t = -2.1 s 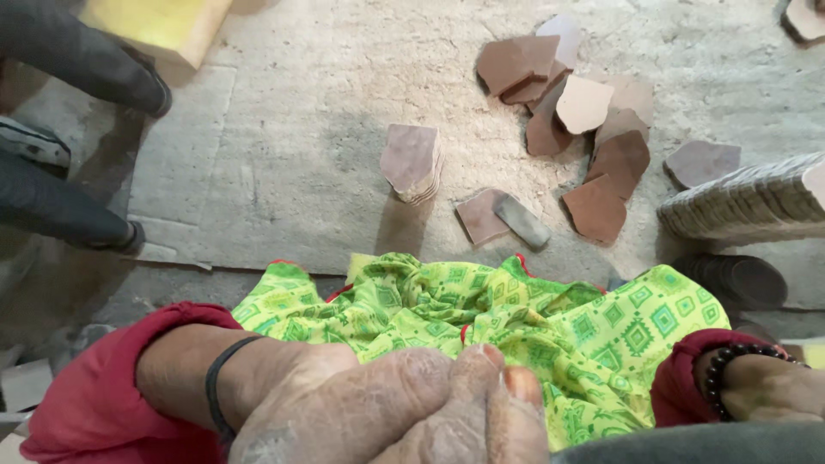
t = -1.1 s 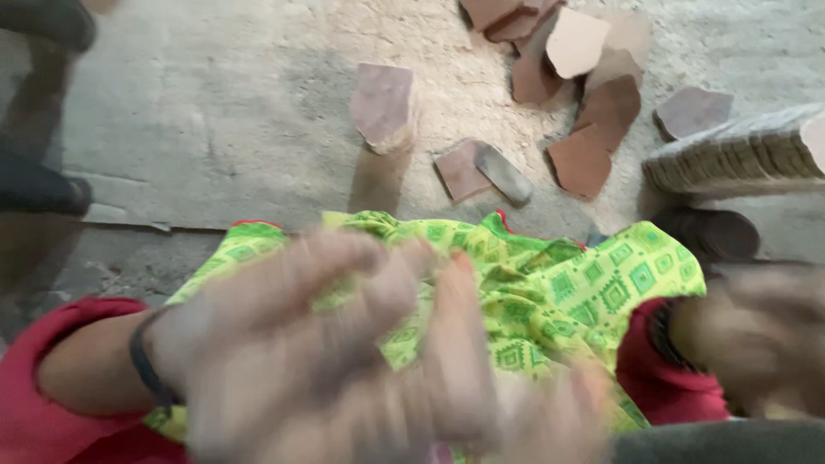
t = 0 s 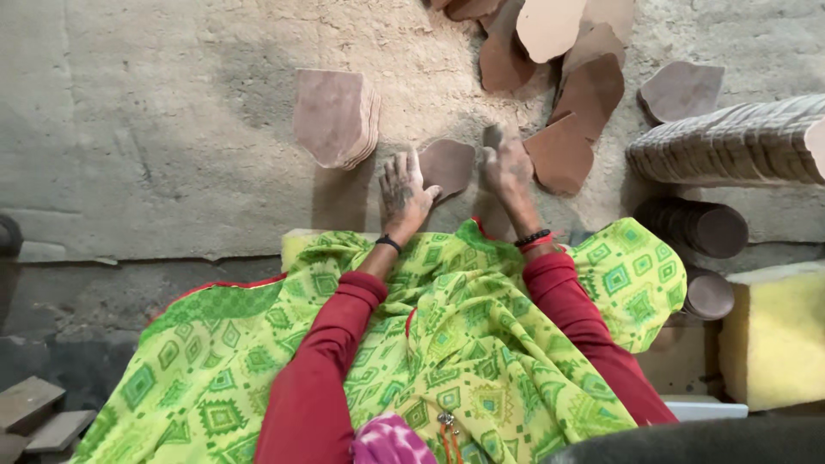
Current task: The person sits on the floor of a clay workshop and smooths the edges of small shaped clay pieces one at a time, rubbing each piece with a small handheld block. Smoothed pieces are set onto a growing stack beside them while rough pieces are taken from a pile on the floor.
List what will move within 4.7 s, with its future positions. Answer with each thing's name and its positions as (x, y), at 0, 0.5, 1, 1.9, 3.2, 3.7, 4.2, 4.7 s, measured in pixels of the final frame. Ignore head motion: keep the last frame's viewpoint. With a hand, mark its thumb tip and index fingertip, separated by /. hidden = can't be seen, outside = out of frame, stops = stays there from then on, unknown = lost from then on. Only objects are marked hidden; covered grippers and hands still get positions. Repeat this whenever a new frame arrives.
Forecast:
pinkish-brown shield-shaped clay tile: (445, 168) (440, 177) (458, 136) (450, 147) (468, 157) (492, 149) (491, 160) (459, 170)
small grey sanding block: (492, 142) (473, 152) (449, 168) (458, 116) (505, 141) (508, 126) (504, 135) (468, 139)
left hand: (439, 188)/(410, 147) (430, 172)/(425, 165) (442, 159)/(445, 160) (449, 158)/(450, 156) (461, 167)/(461, 149) (482, 153)/(490, 143) (481, 163)/(487, 148) (454, 165)/(454, 153)
right hand: (486, 147)/(504, 123) (471, 153)/(479, 134) (464, 186)/(460, 154) (470, 138)/(471, 110) (505, 155)/(508, 111) (501, 136)/(509, 107) (503, 143)/(503, 124) (474, 158)/(466, 129)

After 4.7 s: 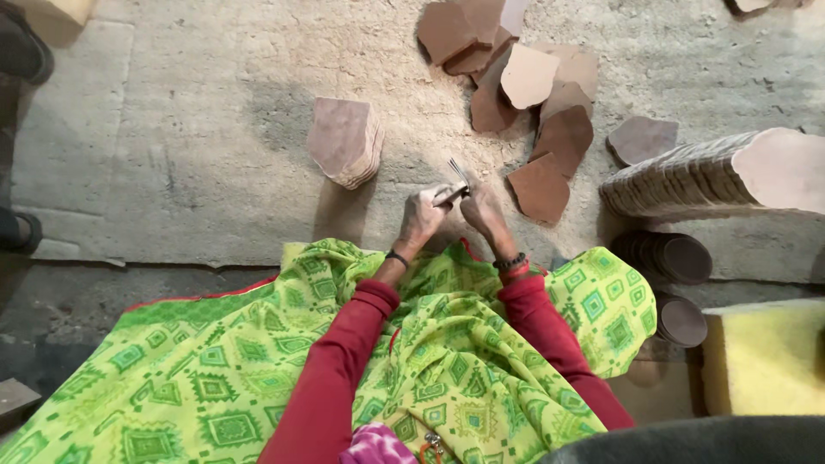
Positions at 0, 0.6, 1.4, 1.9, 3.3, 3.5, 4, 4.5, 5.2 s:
pinkish-brown shield-shaped clay tile: (450, 197) (427, 209) (439, 206) (408, 214) (408, 210) (421, 201) (420, 198) (432, 190) (422, 206)
small grey sanding block: (460, 175) (438, 193) (449, 187) (423, 199) (427, 196) (449, 184) (449, 178) (471, 163) (446, 176)
left hand: (448, 200)/(448, 190) (433, 218)/(432, 208) (444, 209)/(447, 193) (419, 213)/(420, 201) (419, 211)/(419, 203) (422, 210)/(420, 209) (423, 208)/(421, 206) (430, 200)/(427, 194) (428, 211)/(427, 197)
right hand: (466, 195)/(460, 170) (446, 209)/(438, 187) (449, 192)/(445, 175) (438, 219)/(435, 185) (445, 213)/(439, 190) (448, 193)/(447, 173) (444, 192)/(443, 198) (465, 174)/(456, 181) (451, 183)/(448, 180)

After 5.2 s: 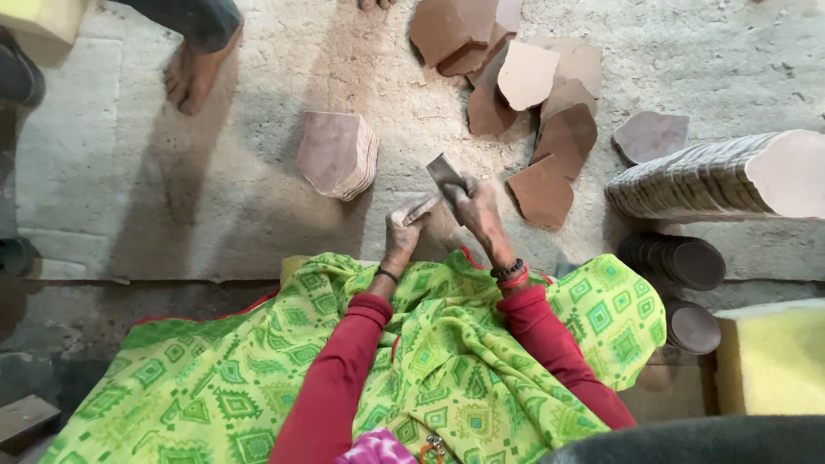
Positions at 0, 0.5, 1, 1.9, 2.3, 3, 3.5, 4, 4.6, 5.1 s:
pinkish-brown shield-shaped clay tile: (424, 209) (431, 204) (447, 189) (464, 184) (468, 185) (470, 184) (469, 180) (463, 183) (470, 176) (464, 184)
small grey sanding block: (447, 179) (459, 174) (476, 169) (486, 171) (490, 167) (486, 160) (507, 165) (483, 166) (507, 172) (481, 154)
left hand: (431, 213)/(429, 199) (433, 207)/(431, 197) (441, 193)/(447, 180) (462, 187)/(472, 177) (469, 184)/(475, 179) (466, 183)/(472, 180) (459, 178)/(470, 171) (460, 184)/(467, 174) (458, 180)/(472, 170) (460, 184)/(470, 178)
right hand: (452, 186)/(449, 182) (460, 180)/(462, 180) (471, 176)/(475, 179) (481, 172)/(494, 170) (486, 173)/(504, 162) (485, 169)/(496, 160) (499, 174)/(513, 160) (480, 175)/(493, 168) (502, 178)/(513, 172) (476, 164)/(488, 156)

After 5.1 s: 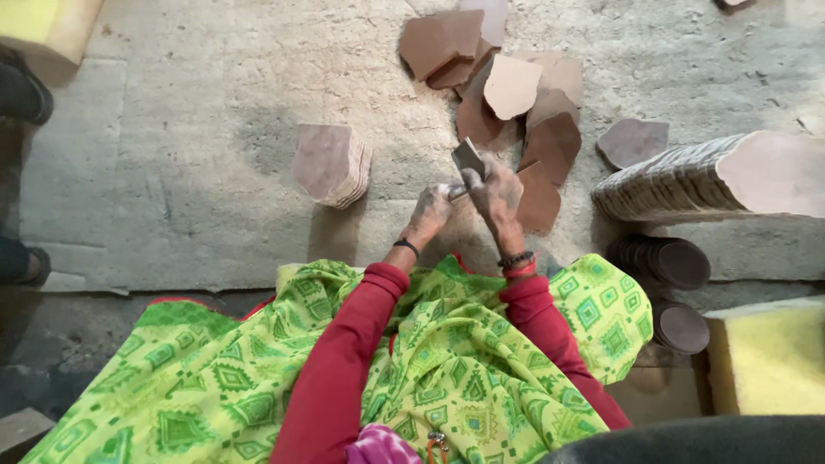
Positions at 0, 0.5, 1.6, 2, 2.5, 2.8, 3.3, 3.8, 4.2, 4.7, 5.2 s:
pinkish-brown shield-shaped clay tile: (456, 192) (458, 189) (461, 188) (458, 192) (464, 185) (448, 198) (453, 200) (426, 210) stops
small grey sanding block: (470, 162) (470, 160) (484, 186) (472, 177) (495, 177) (460, 185) (487, 184) (453, 190) (445, 189) (465, 182) (433, 202)
left hand: (452, 192)/(462, 186) (454, 189)/(464, 183) (453, 187)/(464, 182) (451, 193)/(460, 189) (452, 186)/(465, 177) (456, 197)/(459, 200) (447, 208)/(454, 193) (428, 207)/(432, 202) (419, 222)/(417, 211) (418, 220)/(414, 210) (423, 215)/(427, 209)
right hand: (466, 171)/(478, 164) (471, 170)/(480, 166) (481, 192)/(490, 182) (471, 185)/(481, 178) (487, 186)/(499, 181) (460, 189)/(469, 190) (482, 178)/(491, 182) (447, 190)/(453, 198) (441, 192)/(452, 205) (466, 184)/(477, 181) (443, 225)/(442, 191)

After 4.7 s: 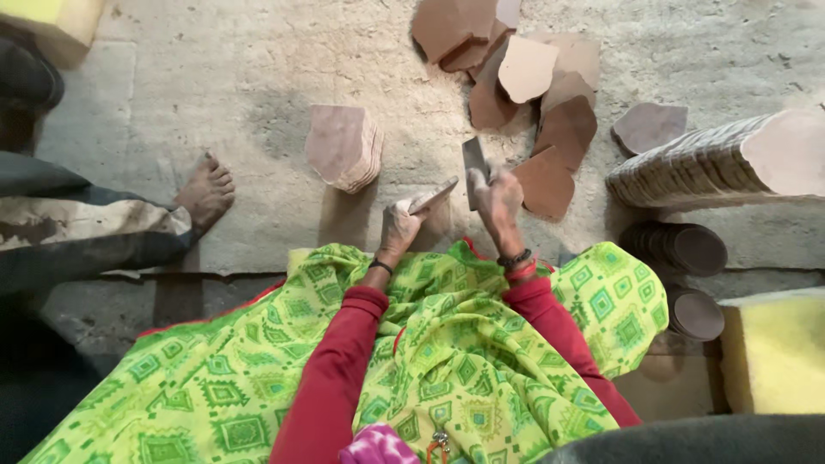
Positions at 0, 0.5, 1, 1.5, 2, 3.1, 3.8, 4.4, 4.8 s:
small grey sanding block: (476, 169) (444, 188) (442, 191) (441, 190) (439, 191) (452, 173) (422, 199) (429, 194) (429, 198)
left hand: (427, 208)/(423, 197) (433, 202)/(436, 197) (447, 206)/(444, 202) (442, 202)/(443, 195) (438, 200)/(441, 196) (427, 208)/(428, 204) (431, 202)/(427, 204) stops
right hand: (477, 170)/(487, 167) (453, 212)/(452, 177) (455, 206)/(453, 179) (455, 206)/(457, 177) (451, 206)/(455, 178) (459, 195)/(458, 170) (444, 223)/(435, 188) (451, 213)/(446, 181) (449, 218)/(444, 188)

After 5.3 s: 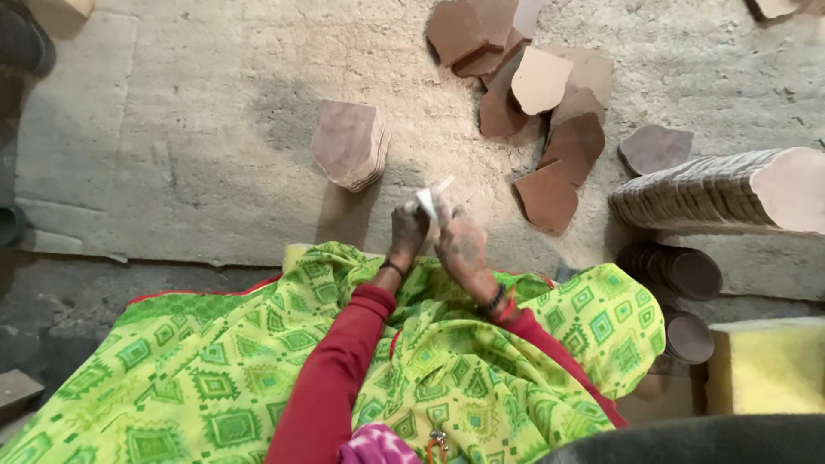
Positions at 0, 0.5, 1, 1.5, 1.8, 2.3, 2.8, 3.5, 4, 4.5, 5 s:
small grey sanding block: (428, 204) (426, 189) (431, 182) (441, 174) (430, 181) (421, 202) (417, 206) (416, 197) (416, 202) (493, 155) (486, 149)
left hand: (428, 205)/(427, 209) (429, 192)/(426, 197) (435, 194)/(432, 194) (437, 193)/(438, 189) (433, 190)/(431, 195) (431, 205)/(431, 206) (429, 205)/(429, 206) (423, 201)/(422, 203) (425, 202)/(424, 205) (429, 191)/(415, 161) (449, 202)/(416, 159)
right hand: (449, 229)/(445, 194) (446, 208)/(438, 179) (447, 199)/(442, 169) (453, 192)/(451, 166) (445, 201)/(444, 173) (442, 225)/(438, 190) (441, 221)/(435, 192) (438, 216)/(433, 182) (434, 221)/(430, 186) (494, 181)/(498, 135) (486, 170)/(487, 135)

